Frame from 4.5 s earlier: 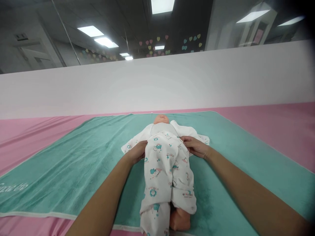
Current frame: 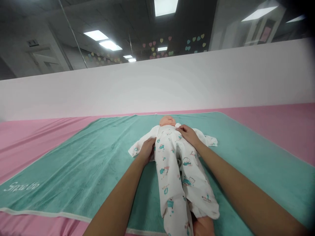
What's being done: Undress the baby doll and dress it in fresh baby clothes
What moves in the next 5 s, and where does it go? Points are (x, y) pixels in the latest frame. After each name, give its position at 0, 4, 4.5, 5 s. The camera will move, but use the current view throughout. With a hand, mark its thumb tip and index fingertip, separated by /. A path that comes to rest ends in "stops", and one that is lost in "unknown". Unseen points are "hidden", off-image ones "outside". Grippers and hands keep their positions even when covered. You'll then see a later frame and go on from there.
white patterned baby pants: (179, 168) (181, 174) stops
left hand: (159, 139)/(158, 142) (167, 144)/(163, 146) (166, 146)/(163, 145) (165, 146)/(164, 144)
right hand: (177, 129)/(179, 132) (182, 142)/(178, 141) stops

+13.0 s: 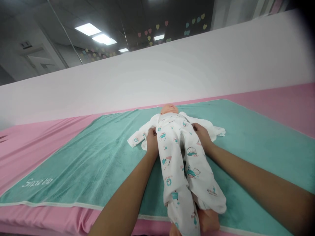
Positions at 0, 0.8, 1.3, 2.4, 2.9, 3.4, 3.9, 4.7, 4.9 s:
right hand: (190, 129)/(189, 131) (190, 125)/(185, 125) stops

